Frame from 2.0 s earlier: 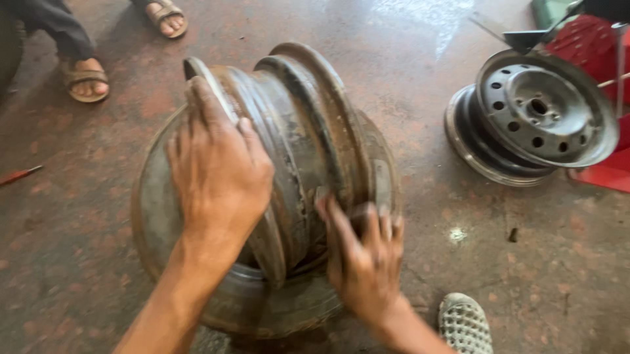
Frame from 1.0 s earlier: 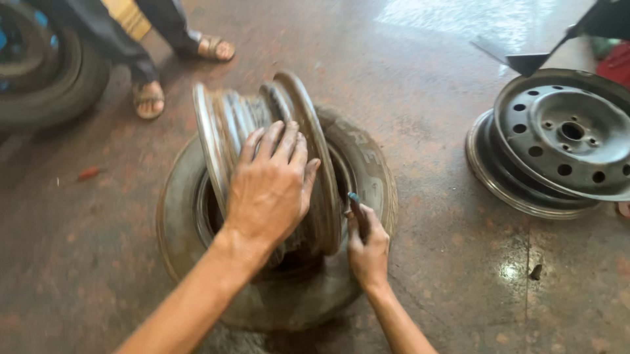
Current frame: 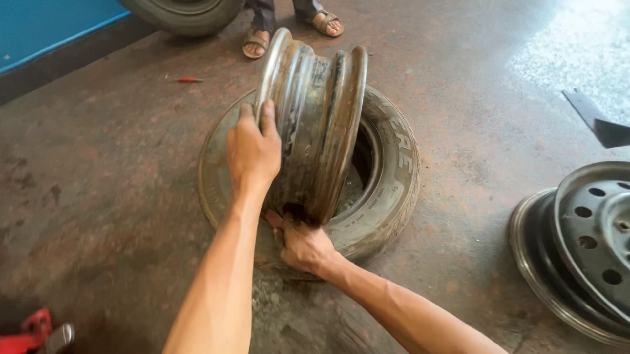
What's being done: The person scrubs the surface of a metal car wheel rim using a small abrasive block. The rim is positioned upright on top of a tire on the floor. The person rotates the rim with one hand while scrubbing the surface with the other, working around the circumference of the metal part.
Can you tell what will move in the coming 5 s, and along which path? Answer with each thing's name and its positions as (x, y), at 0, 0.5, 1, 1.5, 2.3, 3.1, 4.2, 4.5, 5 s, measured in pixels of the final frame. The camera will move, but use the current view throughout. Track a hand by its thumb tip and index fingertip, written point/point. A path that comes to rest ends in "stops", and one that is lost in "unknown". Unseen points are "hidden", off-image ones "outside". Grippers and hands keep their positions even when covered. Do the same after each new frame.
rusty steel wheel rim: (310, 128) (327, 130) (318, 156) (317, 162) (333, 121) (328, 158) (323, 156) stops
small reddish abrasive block: (275, 221) (344, 264) (348, 107) (350, 142) outside (360, 150) (356, 134) (352, 118) (367, 153)
left hand: (266, 102)/(255, 113) (298, 142)/(285, 149) (286, 123)/(290, 146) (294, 122)/(286, 93) (364, 155)/(368, 127) (323, 129)/(325, 104) (330, 130)/(319, 96) (322, 125)/(320, 99) (332, 136)/(318, 94)
right hand: (279, 233)/(282, 223) (352, 272)/(345, 265) (371, 125)/(368, 114) (351, 161)/(355, 142) outside (364, 164)/(367, 145) (358, 151)/(364, 132) (356, 134)/(360, 118) (368, 167)/(374, 149)

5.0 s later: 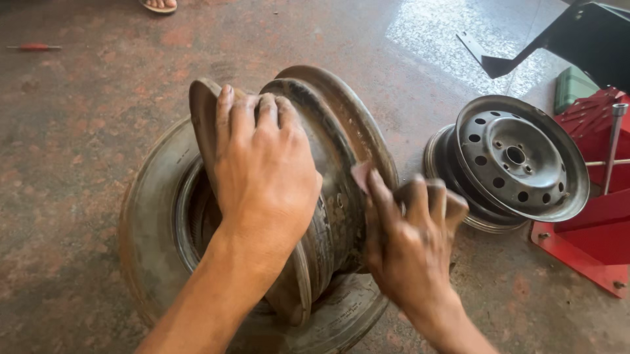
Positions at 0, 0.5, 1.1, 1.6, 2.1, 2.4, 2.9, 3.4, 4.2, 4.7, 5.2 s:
rusty steel wheel rim: (300, 189) (305, 192) (310, 193) (303, 190) (305, 198) (303, 198) (309, 181) (312, 192) stops
small reddish abrasive block: (362, 176) (319, 104) (369, 212) (344, 150) (333, 115) (315, 103) (379, 221) (348, 135) (344, 137) (374, 216) (344, 120)
left hand: (307, 157)/(271, 94) (288, 147)/(281, 105) (291, 148)/(276, 104) (281, 149)/(275, 107) (284, 151)/(274, 109) (282, 152)/(277, 111) (309, 250)/(249, 219) (294, 171)/(262, 164) (270, 125)/(236, 84) (270, 120)/(239, 77) (269, 125)/(241, 82)
right hand: (370, 197)/(371, 169) (336, 125)/(333, 109) (374, 225)/(378, 192) (355, 175)/(353, 149) (352, 132)/(342, 126) (332, 126)/(332, 108) (383, 238)/(387, 210) (364, 155)/(359, 131) (360, 153)/(347, 136) (377, 216)/(379, 190) (371, 144)/(361, 133)

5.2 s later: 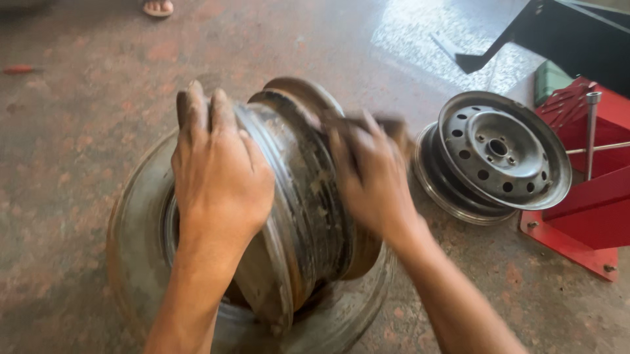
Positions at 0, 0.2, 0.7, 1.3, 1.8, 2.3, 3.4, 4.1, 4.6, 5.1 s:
rusty steel wheel rim: (290, 197) (284, 197) (282, 202) (280, 193) (283, 198) (286, 199) (282, 183) (279, 188) (273, 183) (269, 189)
small reddish abrasive block: (317, 122) (341, 185) (312, 128) (343, 186) (347, 198) (308, 117) (304, 116) (305, 121) (342, 215) (329, 156)
left hand: (239, 131)/(209, 89) (243, 130)/(210, 90) (239, 132)/(208, 92) (239, 130)/(205, 90) (243, 131)/(211, 92) (243, 137)/(204, 93) (259, 177)/(208, 134) (262, 181)/(212, 140) (263, 172)/(212, 131) (262, 175)/(212, 133)
right hand: (345, 145)/(335, 134) (348, 192)/(342, 171) (332, 145)/(326, 136) (355, 199)/(349, 173) (349, 200)/(356, 180) (323, 142)/(325, 123) (324, 141)/(319, 123) (328, 138)/(321, 126) (347, 219)/(343, 189) (338, 178)/(341, 157)

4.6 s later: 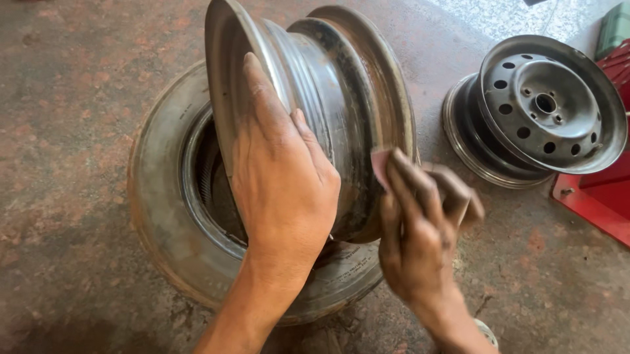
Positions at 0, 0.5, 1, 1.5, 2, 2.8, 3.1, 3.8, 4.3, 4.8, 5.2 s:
rusty steel wheel rim: (310, 123) (304, 129) (309, 130) (300, 122) (280, 113) (277, 107) (283, 107) (284, 109) (291, 104) (291, 117) (295, 115)
small reddish abrasive block: (381, 166) (369, 100) (360, 29) (404, 158) (401, 128) (404, 132) (410, 128) (406, 89) (407, 169) (392, 53) (407, 161)
left hand: (299, 110)/(244, 52) (297, 113)/(243, 56) (301, 114)/(245, 53) (299, 112)/(243, 54) (297, 111)/(243, 48) (303, 114)/(248, 52) (306, 113)/(254, 51) (307, 115)/(255, 52) (306, 117)/(254, 55) (308, 124)/(258, 60) (306, 122)/(251, 58)
right hand: (387, 171)/(385, 138) (378, 125)/(382, 102) (364, 61)/(362, 51) (399, 161)/(417, 159) (390, 115)/(413, 123) (392, 115)/(408, 120) (395, 107)/(415, 102) (393, 79)/(411, 88) (405, 137)/(416, 141) (375, 51)/(391, 46) (389, 132)/(408, 127)

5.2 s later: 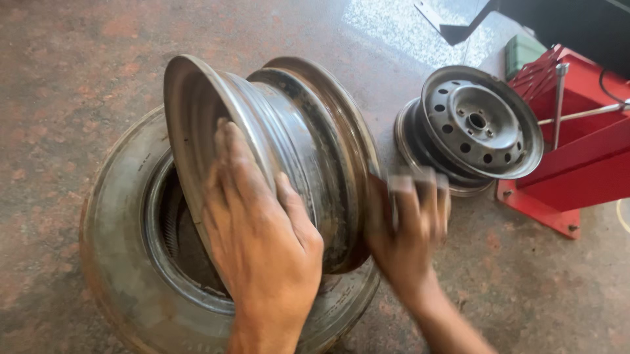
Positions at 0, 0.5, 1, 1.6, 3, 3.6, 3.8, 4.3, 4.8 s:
rusty steel wheel rim: (274, 172) (279, 161) (277, 175) (279, 174) (305, 179) (304, 176) (299, 175) (304, 180) (303, 183)
small reddish abrasive block: (381, 197) (381, 217) (383, 206) (315, 221) (326, 168) (318, 163) (316, 162) (323, 184) (330, 206)
left hand: (284, 177)/(224, 125) (298, 248)/(274, 258) (276, 163)/(267, 185) (278, 165)/(266, 188) (288, 174)/(247, 110) (282, 179)/(247, 118) (278, 176)/(245, 114) (285, 177)/(251, 118) (286, 181)/(254, 122)
right hand: (361, 172)/(378, 166) (370, 216)/(381, 222) (366, 181)/(376, 171) (315, 248)/(320, 218) (324, 227)/(326, 180) (309, 184)/(307, 139) (310, 227)/(318, 176) (306, 191)/(312, 136) (321, 254)/(326, 200)

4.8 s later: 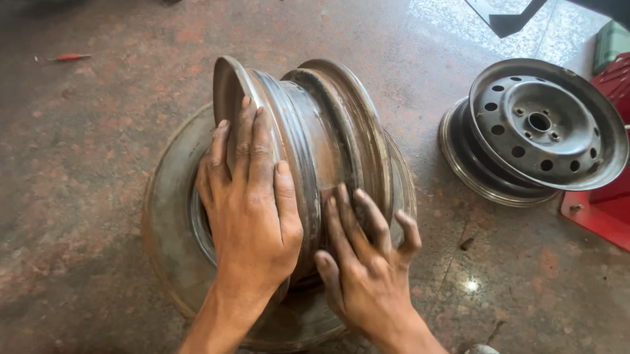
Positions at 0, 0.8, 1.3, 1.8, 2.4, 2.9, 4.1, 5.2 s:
rusty steel wheel rim: (300, 169) (304, 162) (308, 163) (301, 161) (280, 156) (272, 149) (265, 141) (273, 141)
small reddish abrasive block: (330, 195) (312, 105) (319, 155) (327, 203) (353, 213) (351, 166) (345, 183) (334, 88)
left hand: (283, 166)/(258, 110) (287, 177)/(288, 207) (294, 167)/(268, 160) (287, 140)/(250, 83) (279, 140)/(235, 81) (278, 141)/(235, 86) (278, 145)/(234, 85) (281, 146)/(239, 87)
right hand: (314, 238)/(328, 188) (333, 148)/(327, 114) (315, 130)/(319, 96) (311, 236)/(331, 187) (337, 202)/(358, 204) (338, 158)/(358, 154) (334, 164)/(360, 149) (338, 119)/(338, 92)

